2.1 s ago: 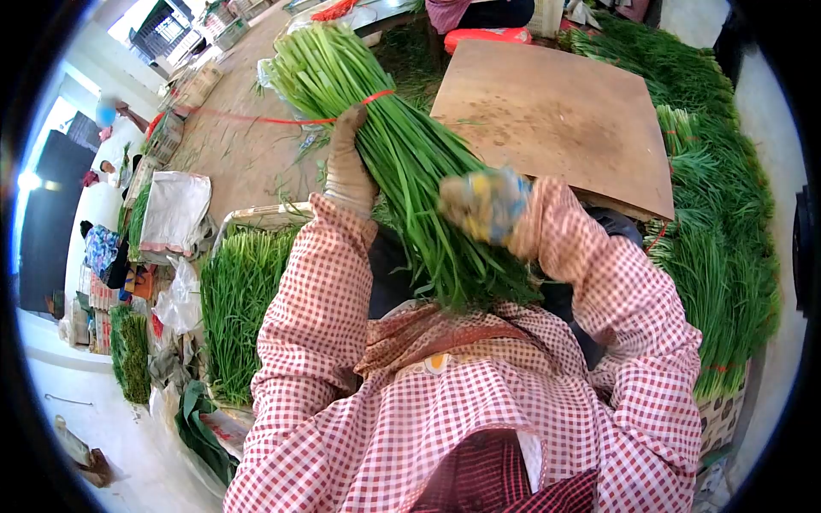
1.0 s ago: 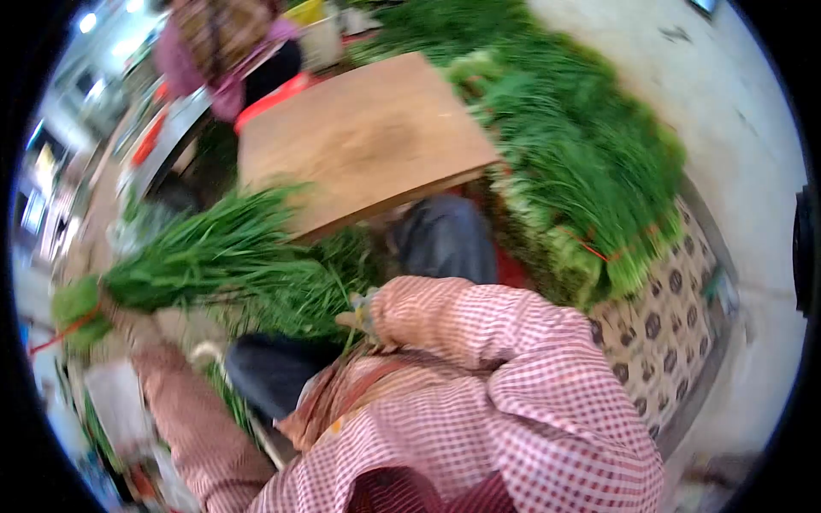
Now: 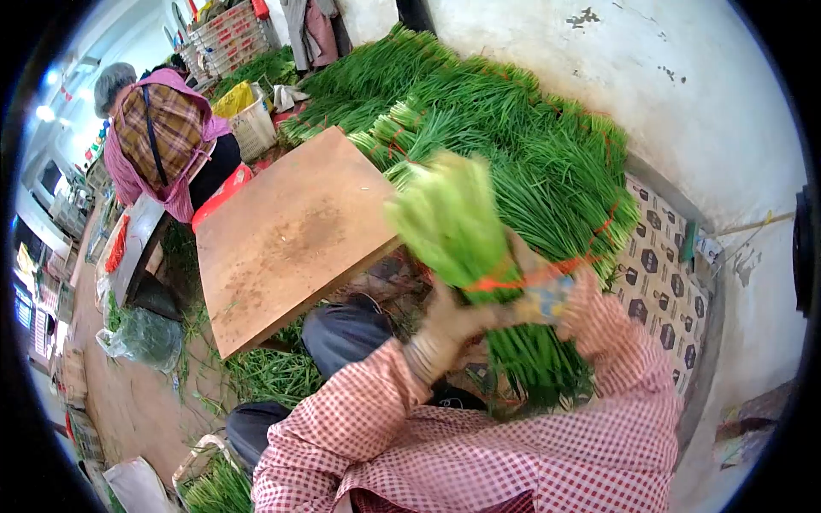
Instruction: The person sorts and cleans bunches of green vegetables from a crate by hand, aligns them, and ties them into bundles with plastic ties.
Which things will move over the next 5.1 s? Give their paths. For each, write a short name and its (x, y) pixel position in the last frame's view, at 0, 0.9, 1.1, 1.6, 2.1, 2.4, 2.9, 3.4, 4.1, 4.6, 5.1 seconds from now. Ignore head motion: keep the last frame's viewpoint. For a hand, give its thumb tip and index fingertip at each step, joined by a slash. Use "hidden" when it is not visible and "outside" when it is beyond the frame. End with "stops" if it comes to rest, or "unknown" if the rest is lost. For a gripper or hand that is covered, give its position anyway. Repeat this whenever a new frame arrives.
large bundle of green chives with a red tie: (494, 276) (450, 142) (433, 160) (426, 148) stops
small wooden board table: (293, 237) (293, 237) (293, 237) (293, 237) (293, 237) (293, 237) (293, 237) (290, 247) (280, 252) (253, 267) (253, 267)
red plastic tie: hidden hidden hidden hidden hidden hidden hidden (352, 235) (295, 231) (269, 251) (247, 272)
left hand: (502, 303)/(467, 250) (394, 247)/(393, 205) (396, 242)/(395, 206) (392, 244)/(396, 204) (388, 242)/(397, 202) (391, 241)/(396, 202) (387, 245)/(377, 208) (233, 327)/(229, 339) (217, 336)/(219, 346) (218, 395)/(220, 398) (217, 455)/(211, 450)
right hand: (486, 328)/(486, 224) (456, 145)/(432, 128) (434, 197)/(419, 170) (462, 335)/(455, 324) (487, 349)/(485, 343) (492, 354)/(490, 349) (466, 290)/(459, 287) (389, 176)/(387, 173) (375, 176)/(369, 171) (304, 175)/(299, 175) (281, 251)/(269, 231)

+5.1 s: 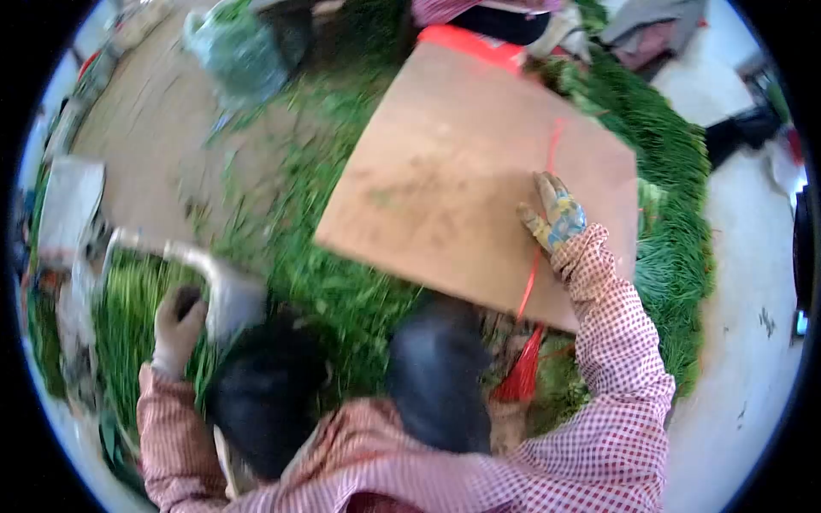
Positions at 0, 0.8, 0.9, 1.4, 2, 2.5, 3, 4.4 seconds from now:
loose bunch of green chives: hidden hidden hidden hidden hidden (187, 433) (198, 436) (196, 448)
left hand: (201, 305)/(198, 288) (230, 463)/(223, 458) (227, 458)/(220, 453) (249, 453)/(241, 447) (257, 450)/(250, 444) (268, 477)/(260, 473) (251, 478)/(246, 473) (191, 453)/(197, 447)
right hand: (531, 206)/(541, 171) (310, 304)/(303, 262) (338, 316)/(326, 273) (386, 294)/(383, 258) (282, 307)/(270, 281) (210, 443)/(168, 425) (207, 426)/(173, 423) (181, 442)/(173, 434)

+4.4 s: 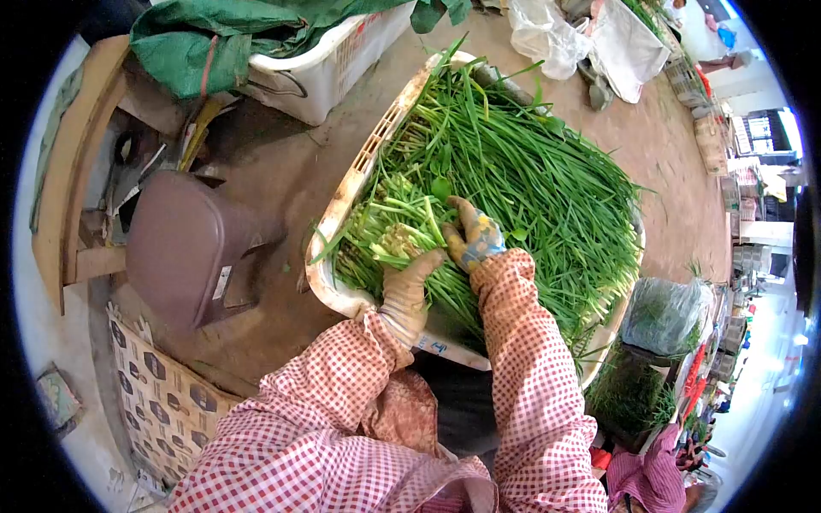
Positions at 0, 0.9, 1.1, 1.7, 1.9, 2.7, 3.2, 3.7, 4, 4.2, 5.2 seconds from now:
white plastic crate of chives: (494, 212) (494, 212) (494, 212) (494, 212) (494, 212) (494, 212) (494, 212) (494, 212) (494, 212) (513, 229) (511, 221)
loose bunch of green chives: (430, 250) (484, 299) (517, 306) (554, 307) (547, 305) (535, 345) (598, 349) (678, 430) (626, 476) (596, 474) (544, 493)
left hand: (438, 256)/(421, 236) (498, 315)/(492, 273) (515, 371)/(526, 292) (468, 253)/(418, 212) (495, 213)/(476, 184) (536, 285)/(557, 256) (454, 241)/(456, 217) (467, 238)/(466, 213) (480, 253)/(483, 219) (458, 367)/(484, 339) (381, 326)/(389, 286)
right hand: (446, 226)/(452, 201) (505, 333)/(516, 241) (493, 337)/(535, 251) (531, 310)/(564, 276) (519, 309)/(550, 269) (508, 358)/(561, 301) (575, 359)/(615, 323) (713, 468)/(723, 454) (659, 475)/(671, 476) (620, 474)/(637, 478) (555, 485)/(573, 484)

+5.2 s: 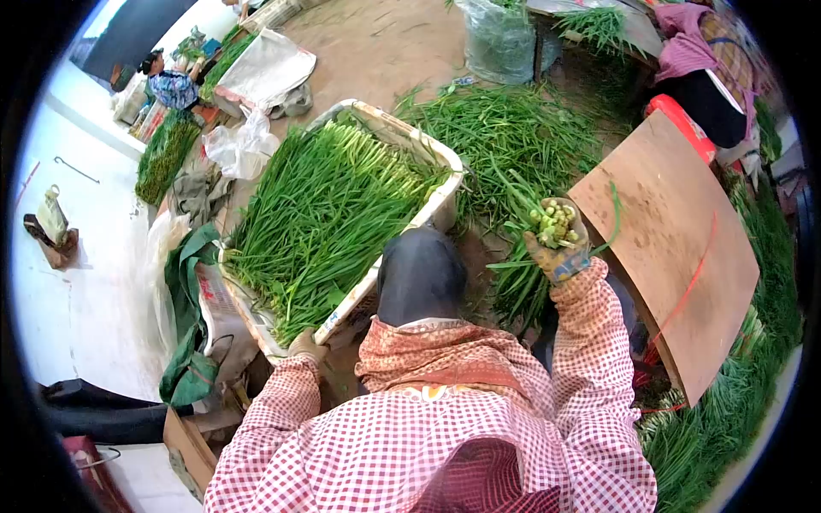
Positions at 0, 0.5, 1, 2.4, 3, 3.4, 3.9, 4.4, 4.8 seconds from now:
loose bunch of green chives: (539, 250) (534, 242) (553, 217) (641, 71) (639, 143) (470, 163) (417, 176) (367, 212) (410, 218)
left hand: (330, 348)/(315, 333) (327, 355)/(313, 340) (333, 343)/(321, 323) (646, 196)/(632, 104) (657, 186)/(656, 135) (482, 128)/(486, 128) (412, 149)/(422, 143) (324, 175)/(331, 146) (388, 180)/(394, 157)
right hand: (525, 233)/(546, 200) (523, 235)/(534, 212) (541, 208)/(561, 175) (625, 120)/(634, 69) (616, 131)/(621, 86) (578, 137)/(575, 110) (497, 242)/(507, 207) (594, 251)/(579, 248) (483, 230)/(475, 218)

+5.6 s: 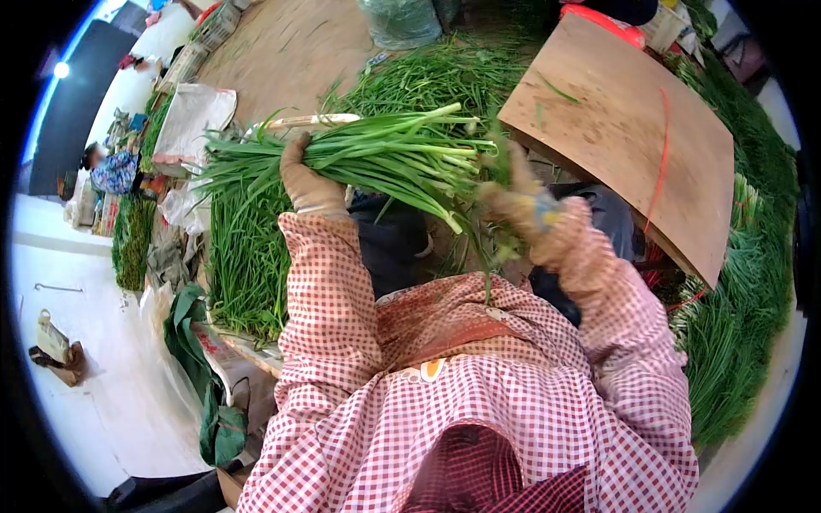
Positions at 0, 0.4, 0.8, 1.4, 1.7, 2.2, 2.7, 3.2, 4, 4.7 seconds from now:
loose bunch of green chives: (349, 154) (335, 155) (317, 120) (360, 147) (327, 156) (290, 172) (315, 180) (270, 144) (322, 196) (324, 226)
left hand: (302, 133)/(316, 125) (291, 127)/(305, 120) (259, 116)/(271, 108) (300, 145)/(315, 134) (273, 155)/(286, 148) (238, 181)/(249, 171) (284, 166)/(294, 160) (217, 145)/(227, 132) (264, 187)/(271, 178) (274, 202)/(278, 174)
right hand: (477, 192)/(492, 136) (455, 174)/(456, 159) (512, 158)/(511, 140) (457, 195)/(443, 173) (556, 161)/(546, 167) (500, 148)/(501, 149) (400, 184)/(407, 162) (471, 218)/(482, 190) (511, 185)/(500, 204) (426, 223)/(409, 172)

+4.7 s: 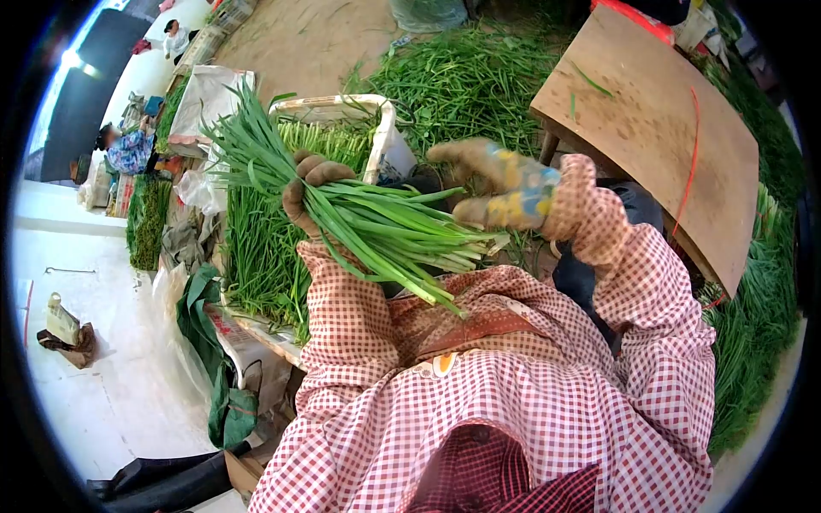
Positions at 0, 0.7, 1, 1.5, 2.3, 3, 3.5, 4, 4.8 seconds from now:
loose bunch of green chives: (346, 212) (305, 159) (339, 202) (438, 270) (450, 290) (441, 295) (448, 290) (451, 284) (434, 288)
left hand: (292, 186)/(298, 156) (242, 174)/(253, 163) (269, 209)/(287, 190) (388, 401)/(401, 372) (442, 341)/(445, 290) (455, 332)/(429, 295) (447, 331)/(430, 289) (447, 327)/(437, 290) (441, 327)/(418, 292)
right hand: (459, 214)/(440, 158) (488, 201)/(483, 184) (456, 171)/(427, 166) (511, 173)/(491, 179) (545, 155)/(538, 147) (440, 271)/(444, 242) (493, 152)/(492, 139) (467, 208)/(461, 200) (446, 249)/(446, 236)

